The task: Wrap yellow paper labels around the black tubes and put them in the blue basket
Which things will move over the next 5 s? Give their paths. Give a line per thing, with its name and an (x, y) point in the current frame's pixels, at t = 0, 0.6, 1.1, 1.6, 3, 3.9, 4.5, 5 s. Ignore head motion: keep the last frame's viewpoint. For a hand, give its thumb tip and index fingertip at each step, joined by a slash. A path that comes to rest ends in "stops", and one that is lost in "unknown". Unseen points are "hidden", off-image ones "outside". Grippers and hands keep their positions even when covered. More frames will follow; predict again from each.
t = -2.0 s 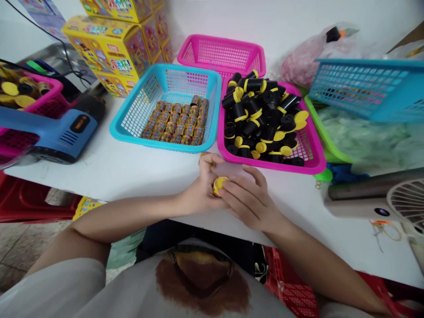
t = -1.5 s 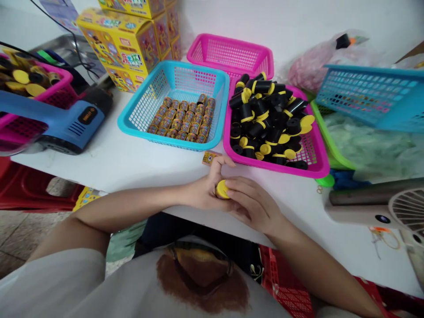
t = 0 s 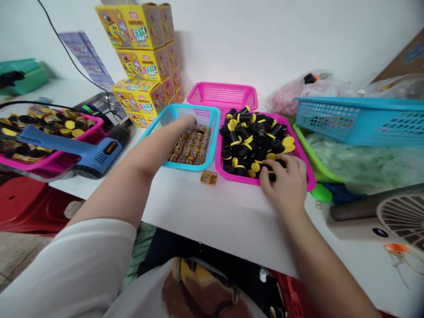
labelled black tube with yellow cap: (198, 124) (207, 133) stops
black tube with yellow cap: hidden hidden hidden (279, 159) (255, 175) (228, 192) (227, 187) (226, 196)
stack of yellow paper labels: (209, 178) (209, 178) (211, 181) (210, 193) hidden (206, 174) stops
yellow paper label: hidden hidden hidden hidden (228, 190) (218, 192) (223, 190) (223, 199)
left hand: (200, 127)/(200, 126) (211, 121)/(211, 109) (207, 186)/(215, 182) (195, 206)/(218, 202) (232, 193)/(231, 186) (230, 204)/(222, 158) (233, 200)/(217, 158) (236, 211)/(234, 181)
right hand: (263, 169)/(260, 164) (258, 167)/(263, 155) (257, 166)/(254, 163) (274, 159)/(270, 145) (253, 179)/(261, 165) (229, 200)/(233, 187) (224, 200)/(227, 181) (220, 205)/(221, 186)

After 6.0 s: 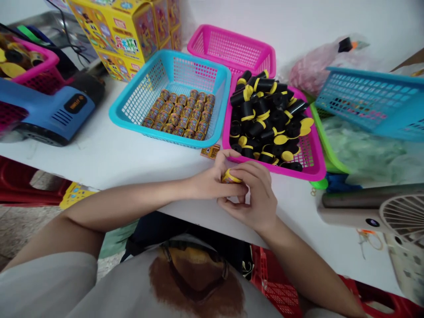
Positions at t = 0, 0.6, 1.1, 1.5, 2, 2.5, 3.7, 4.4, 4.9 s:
black tube with yellow cap: (233, 177) (225, 182) (226, 179) (228, 176) (187, 74) hidden hidden hidden hidden
black tube with yellow cap: hidden hidden hidden hidden hidden (283, 151) (275, 160) (252, 174) (236, 175)
left hand: (246, 194)/(240, 163) (243, 196)/(240, 160) (242, 195)/(237, 160) (243, 195)/(241, 163) (194, 85)/(190, 80) (208, 71)/(206, 62) (238, 178)/(245, 149) (237, 186)/(237, 153) (239, 188)/(229, 157)
right hand: (223, 190)/(229, 173) (226, 197)/(224, 182) (227, 192)/(220, 185) (227, 192)/(225, 180) (265, 153)/(268, 145) (265, 153)/(272, 144) (280, 163)/(278, 146) (247, 181)/(255, 162) (240, 176)/(246, 167)

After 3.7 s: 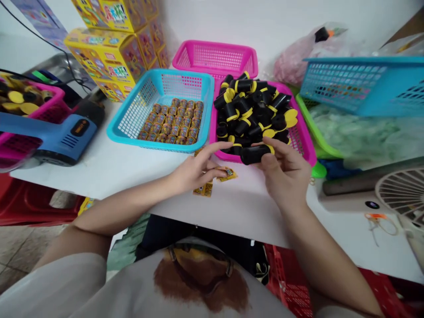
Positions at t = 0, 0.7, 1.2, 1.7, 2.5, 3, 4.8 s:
black tube with yellow cap: (257, 154) (236, 169) (225, 172) (220, 172) (216, 174) (212, 179) hidden
yellow paper label: (226, 174) (223, 173) (219, 175) (217, 176) (214, 179) hidden hidden
left hand: (226, 175)/(231, 147) (225, 182)/(220, 152) (228, 184)/(215, 156) (240, 188)/(224, 163) (235, 193)/(232, 153) (230, 199)/(233, 160) (194, 109)/(197, 111)
right hand: (261, 156)/(259, 139) (235, 177)/(237, 157) (227, 173)/(234, 163) (219, 185)/(220, 165) (214, 187)/(213, 169) (213, 198)/(208, 178) (266, 143)/(282, 140)

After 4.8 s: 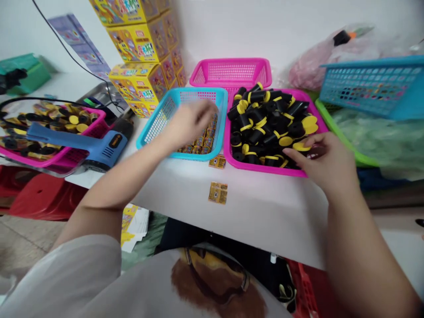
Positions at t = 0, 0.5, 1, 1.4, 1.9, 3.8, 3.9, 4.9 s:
black tube with yellow cap: (303, 148) (310, 144) (267, 162) (263, 171) (253, 175) (234, 170) (234, 172) (224, 193)
yellow paper label: hidden (223, 233) (235, 175) (238, 183) (235, 178) (230, 172) (232, 175) (220, 194)
left hand: (210, 122)/(213, 123) (212, 244)/(230, 238) (247, 177)/(243, 176) (240, 176)/(231, 194) (234, 179)/(247, 165) (243, 182)/(211, 132) unknown
right hand: (283, 151)/(301, 148) (288, 146)/(306, 140) (272, 164)/(273, 151) (271, 168)/(267, 160) (254, 177)/(258, 169) (239, 186)/(246, 160) (233, 191)/(240, 164) (234, 212)/(222, 199)

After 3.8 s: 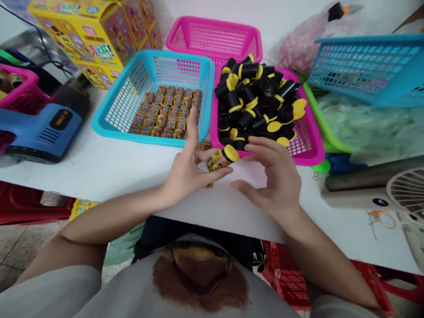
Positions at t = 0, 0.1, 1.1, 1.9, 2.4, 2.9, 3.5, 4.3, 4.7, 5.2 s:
black tube with yellow cap: (223, 158) (223, 161) (211, 186) (154, 59) hidden hidden hidden hidden hidden hidden
black tube with yellow cap: hidden hidden hidden hidden hidden hidden hidden (260, 152) (252, 160) (248, 166)
yellow paper label: (218, 161) (220, 164) (206, 187) (154, 59) hidden hidden hidden hidden hidden hidden
yellow paper label: hidden hidden hidden hidden hidden hidden (204, 182) (218, 169) (216, 173) (223, 174)
right hand: (228, 176)/(236, 146) (220, 182)/(231, 151) (222, 206)/(209, 194) (256, 145)/(252, 146) (267, 140)/(264, 131) (268, 136)/(272, 121) (268, 137)/(271, 123) (263, 158)/(264, 138) (257, 164)/(255, 145) (256, 164)/(249, 149)

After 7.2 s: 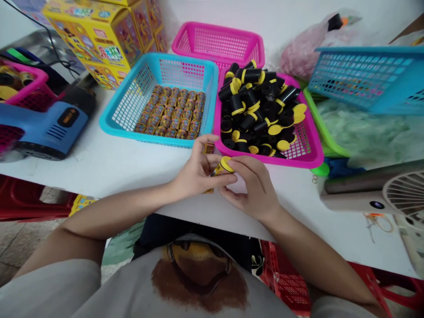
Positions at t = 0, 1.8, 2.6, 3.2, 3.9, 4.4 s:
black tube with yellow cap: (223, 167) (203, 78) (204, 89) stops
black tube with yellow cap: hidden hidden (285, 140) (296, 136) (267, 145) (253, 163)
yellow paper label: (219, 170) hidden (204, 91) stops
yellow paper label: hidden (204, 185) (204, 185) (202, 186) (230, 152) (228, 169)
left hand: (238, 180)/(222, 143) (210, 77)/(206, 76) (211, 167)/(214, 167) (192, 203)/(210, 196) (234, 161)/(231, 132) (224, 173)/(225, 136)
right hand: (222, 181)/(225, 161) (271, 143)/(272, 140) (276, 149)/(277, 142) (284, 136)/(288, 129) (262, 155)/(280, 136) (257, 165)/(256, 155)

